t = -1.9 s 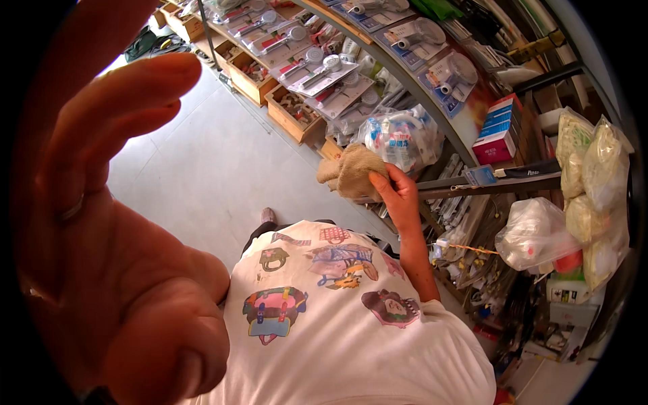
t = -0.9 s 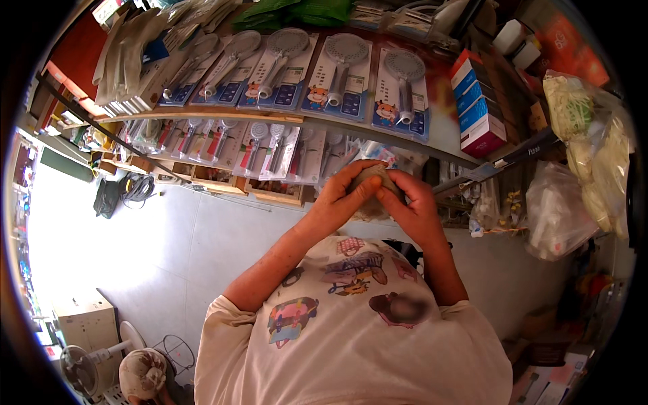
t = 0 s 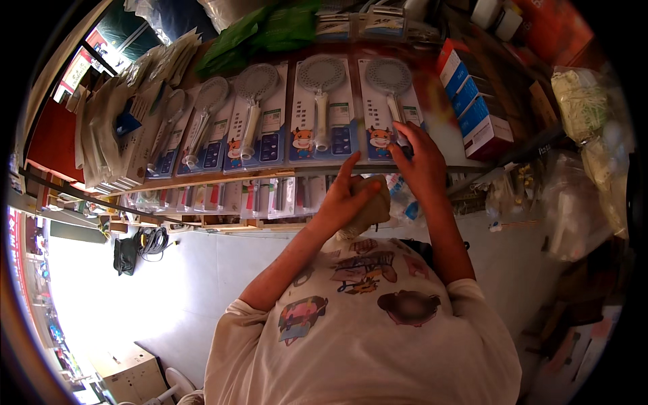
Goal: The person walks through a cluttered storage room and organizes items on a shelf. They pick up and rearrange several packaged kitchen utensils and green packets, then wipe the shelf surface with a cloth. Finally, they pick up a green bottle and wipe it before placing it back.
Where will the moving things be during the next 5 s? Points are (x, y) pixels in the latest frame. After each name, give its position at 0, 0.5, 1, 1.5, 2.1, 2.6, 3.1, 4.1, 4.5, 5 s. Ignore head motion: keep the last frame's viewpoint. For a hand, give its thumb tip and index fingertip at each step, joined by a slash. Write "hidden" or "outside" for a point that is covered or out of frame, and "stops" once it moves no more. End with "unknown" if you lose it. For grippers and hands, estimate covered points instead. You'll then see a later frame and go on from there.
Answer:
beige cloth: (371, 205) (395, 201) (408, 198) (392, 196) (353, 195) (317, 197) (300, 204) (317, 194) (321, 191) (286, 189)
shower head in blue blister pack: (391, 104) (407, 95) (418, 105) (425, 104) (436, 102) (422, 97) stops
shower head in blue blister pack: (322, 106) (322, 106) (322, 106) (322, 106) (322, 106) (322, 106) (322, 105) (343, 97) (350, 97) (363, 96)
left hand: (376, 187)/(358, 156) (408, 187)/(397, 139) (422, 190)/(420, 152) (401, 190)/(404, 153) (366, 190)/(369, 153) (327, 186)/(324, 144) (307, 190)/(298, 150) (329, 191)/(332, 146) (332, 186)/(336, 143) (294, 184)/(296, 141)
right hand: (395, 148)/(401, 124) (437, 133)/(432, 121) (445, 156)/(435, 152) (457, 152)/(450, 149) (469, 166)/(467, 162) (357, 160)/(368, 136) (326, 151)/(340, 127) (366, 159)/(359, 157) (382, 150)/(374, 153) (388, 156)/(382, 159)

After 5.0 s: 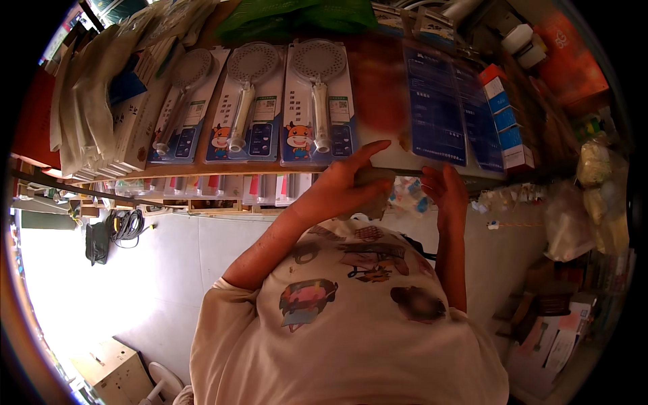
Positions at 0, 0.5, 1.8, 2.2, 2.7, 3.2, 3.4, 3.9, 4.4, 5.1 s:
beige cloth: (373, 192) (296, 206) (307, 209) (341, 201) (346, 204) (343, 190) (339, 188) (266, 208) (255, 207) (267, 190)
shower head in blue blister pack: (319, 101) (319, 101) (322, 108) (351, 94) (373, 99) stops
shower head in blue blister pack: (247, 103) (247, 103) (247, 103) (247, 103) (247, 103) (247, 103) (247, 103) (247, 103) (247, 103) (252, 87)
left hand: (385, 189)/(385, 143) (298, 196)/(275, 155) (305, 194)/(285, 166) (349, 190)/(336, 140) (353, 189)/(346, 147) (346, 177)/(341, 139) (342, 177)/(336, 138) (252, 190)/(230, 168) (247, 187)/(215, 163) (266, 177)/(233, 138)
right hand: (450, 166)/(437, 165) (349, 173)/(348, 135) (335, 175)/(335, 137) (355, 165)/(385, 129) (365, 163)/(370, 148) (367, 157)/(360, 153) (366, 157)/(362, 149) (358, 206)/(352, 192) (258, 176)/(239, 146) (263, 139)/(268, 118)

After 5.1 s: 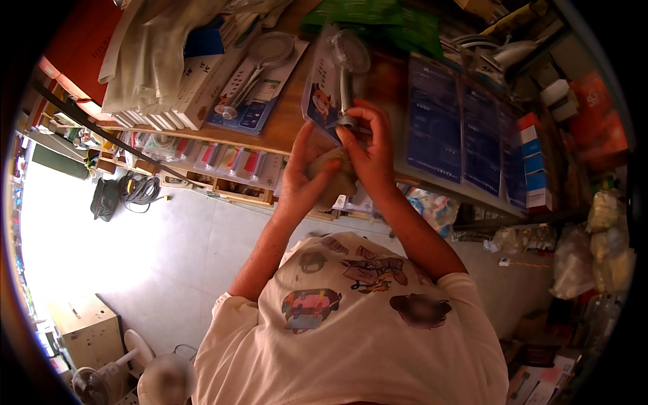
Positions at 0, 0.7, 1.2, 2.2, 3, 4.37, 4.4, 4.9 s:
beige cloth: (333, 178) (373, 181) (367, 186) (243, 171) (237, 173) (230, 164) stops
shower head in blue blister pack: (335, 81) (362, 93) (366, 99) stops
shower head in blue blister pack: (255, 82) (255, 82) (255, 82) (255, 82) (259, 81) (282, 88) stops
left hand: (336, 165)/(311, 122) (373, 173)/(377, 136) (373, 184)/(376, 148) (238, 150)/(220, 127) (233, 158)/(219, 133) (234, 140)/(224, 112) (233, 138)/(224, 112) (227, 127)/(232, 132)
right hand: (341, 130)/(352, 112) (381, 149)/(371, 131) (379, 156)/(363, 158) (316, 181)/(314, 166) (243, 127)/(238, 104) (298, 130)/(292, 127) (298, 130)/(293, 126) (289, 136)/(307, 118)

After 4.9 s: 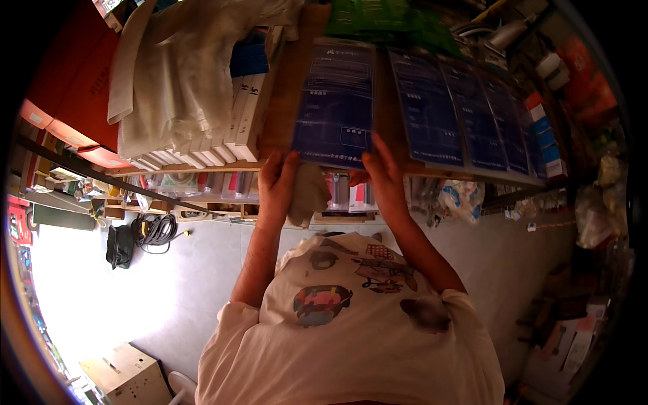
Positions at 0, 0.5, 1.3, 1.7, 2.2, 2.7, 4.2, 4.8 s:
beige cloth: (308, 194) (300, 196) (340, 218) (347, 223) (382, 226) (412, 225) (447, 232) (454, 226)
shower head in blue blister pack: (474, 115) (474, 115) (474, 115) (474, 115) (474, 115) (475, 117) (450, 119) (450, 119)
shower head in blue blister pack: (426, 108) (426, 108) (416, 107) (395, 106) stops
shower head in blue blister pack: (336, 103) (314, 100) stops
left hand: (293, 154)/(298, 158) (279, 159)/(292, 163) (343, 182)/(350, 186) (350, 189)/(355, 192) (394, 195)/(399, 200) (425, 201)/(429, 202) (457, 210)/(459, 215) (463, 205)/(464, 209)
right hand: (366, 155)/(370, 133) (354, 144)/(353, 130) (404, 155)/(387, 154) (384, 158)/(360, 170) (476, 173)/(456, 171) (476, 165)/(464, 169) (507, 171)/(498, 173) (506, 178)/(499, 185)

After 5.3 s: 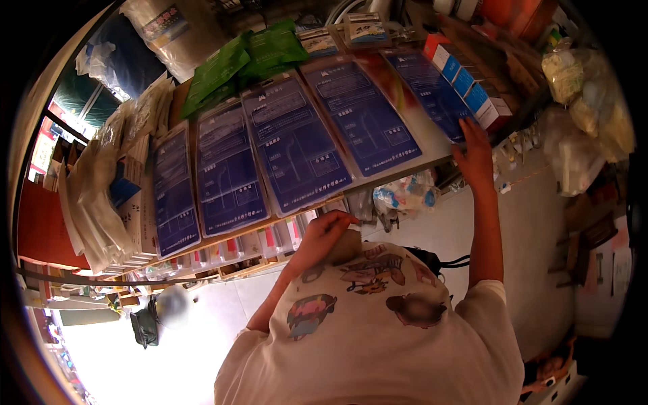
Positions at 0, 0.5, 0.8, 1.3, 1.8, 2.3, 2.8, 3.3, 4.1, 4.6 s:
shower head in blue blister pack: (432, 94) (440, 87) (435, 108) (428, 112) (431, 105) stops
shower head in blue blister pack: (362, 115) (362, 115) (362, 115) (362, 115) (362, 115) (357, 116) (381, 100) (389, 121) (385, 113) (375, 110)
right hand: (460, 145)/(464, 121) (463, 132)/(464, 132) (482, 132)/(470, 131) (466, 151)/(461, 155) (461, 145)/(458, 153) (397, 172)/(398, 138) (406, 159)/(408, 142) (419, 166)/(410, 163) (414, 160)/(410, 168) (382, 185)/(385, 174)

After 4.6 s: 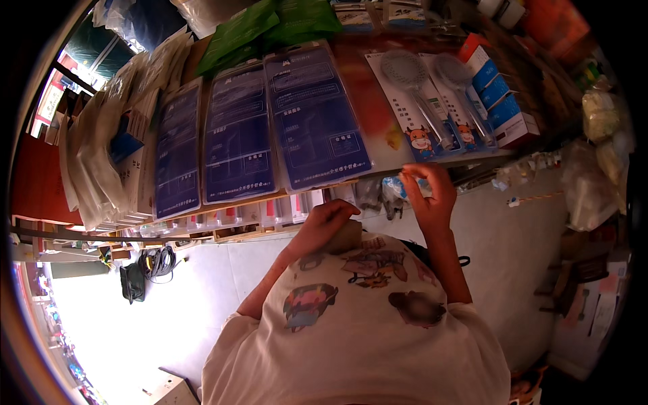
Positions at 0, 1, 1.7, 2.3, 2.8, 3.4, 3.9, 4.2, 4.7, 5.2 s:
beige cloth: (345, 236) (322, 236) (311, 239) (301, 240) (291, 243) (287, 247) (282, 246) (275, 242) (277, 230) (273, 233)
shower head in blue blister pack: (316, 115) (375, 108) (353, 114) (350, 108) (342, 109) stops
shower head in blue blister pack: (238, 134) (238, 134) (238, 134) (238, 134) (238, 132) (256, 128) (277, 138) (273, 140) (283, 126) (280, 125)
left hand: (349, 211)/(356, 213) (326, 212)/(333, 214) (315, 215)/(323, 217) (303, 216)/(312, 218) (289, 221)/(296, 216) (288, 223)/(297, 222) (281, 224)/(288, 208) (273, 213)/(284, 213) (274, 196)/(286, 204) (270, 201)/(284, 206)
right hand: (402, 177)/(408, 166) (403, 172)/(390, 160) (365, 174)/(357, 180) (354, 178)/(357, 186) (248, 205)/(236, 160) (271, 191)/(274, 161) (307, 188)/(302, 184) (302, 195)/(297, 200) (302, 187)/(296, 192) (342, 170)/(339, 162)

